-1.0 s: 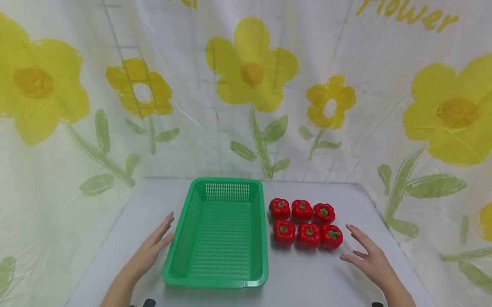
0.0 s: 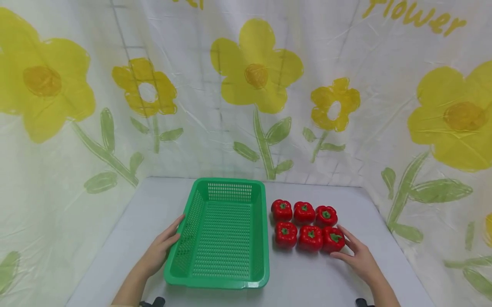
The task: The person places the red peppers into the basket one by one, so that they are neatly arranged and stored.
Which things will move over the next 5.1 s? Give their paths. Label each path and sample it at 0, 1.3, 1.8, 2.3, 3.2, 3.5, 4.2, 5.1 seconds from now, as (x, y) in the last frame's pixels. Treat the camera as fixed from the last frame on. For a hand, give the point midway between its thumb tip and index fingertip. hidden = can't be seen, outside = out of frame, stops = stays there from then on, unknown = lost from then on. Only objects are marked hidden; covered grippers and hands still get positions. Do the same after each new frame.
red bell pepper: (333, 240) (339, 235) (339, 229) (334, 221) (322, 212) (316, 207) (301, 200) (283, 196)
right hand: (331, 238) (337, 234) (337, 229) (333, 221) (320, 211) (315, 208) (300, 201) (280, 196)

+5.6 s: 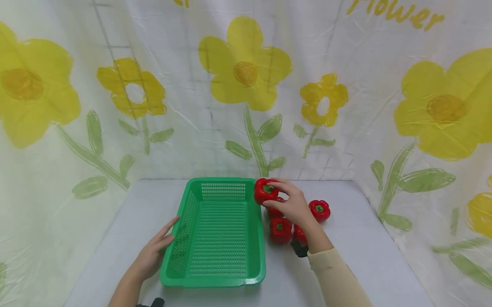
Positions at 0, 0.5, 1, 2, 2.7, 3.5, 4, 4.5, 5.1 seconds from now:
red bell pepper: (266, 192) (254, 189) (241, 189) (215, 193) (210, 196) (206, 199) stops
right hand: (263, 192) (251, 190) (237, 189) (210, 194) (205, 197) (201, 201) stops

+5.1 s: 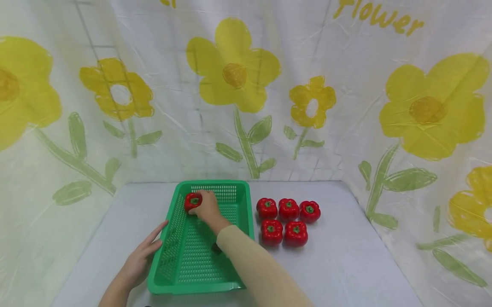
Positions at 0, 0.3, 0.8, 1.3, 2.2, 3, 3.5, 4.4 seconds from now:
right hand: (188, 203) (189, 199) (188, 188) (196, 189) (225, 196) (254, 203) (273, 209) (294, 217)

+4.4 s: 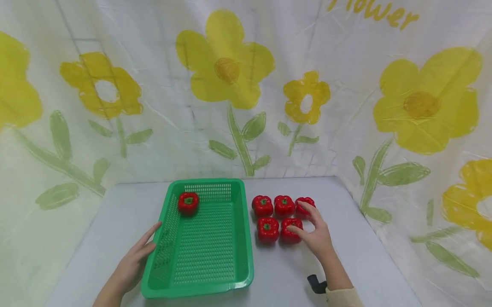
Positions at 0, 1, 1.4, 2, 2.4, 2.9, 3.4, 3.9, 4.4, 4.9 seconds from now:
red bell pepper: (291, 230) (291, 230) (292, 229) (296, 222) (295, 218) (287, 208) (277, 201) (253, 194) (238, 187) (229, 184)
right hand: (291, 215) (287, 229) (289, 227) (293, 221) (292, 215) (284, 208) (274, 200) (252, 193) (236, 187) (226, 183)

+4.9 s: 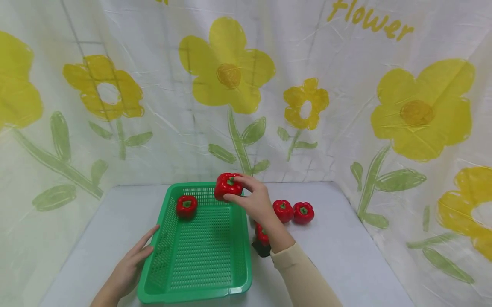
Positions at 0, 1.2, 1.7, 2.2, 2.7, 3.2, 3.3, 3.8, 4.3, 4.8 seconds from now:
red bell pepper: (228, 187) (207, 193) (206, 200) stops
right hand: (225, 186) (201, 191) (201, 200) (201, 204) (199, 203) (202, 201) (202, 201) (203, 196) (207, 193) (227, 191)

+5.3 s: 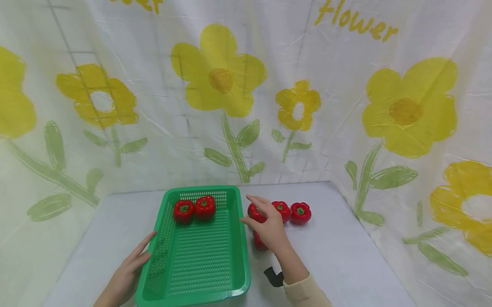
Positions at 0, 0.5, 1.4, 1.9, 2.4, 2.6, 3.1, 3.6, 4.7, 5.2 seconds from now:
red bell pepper: (261, 238) (261, 238) (261, 238) (263, 235) (265, 229) (264, 227) (262, 214) (255, 209) (217, 202) (201, 210)
right hand: (242, 206) (262, 219) (260, 235) (258, 236) (261, 229) (261, 226) (260, 214) (251, 208) (210, 202) (194, 208)

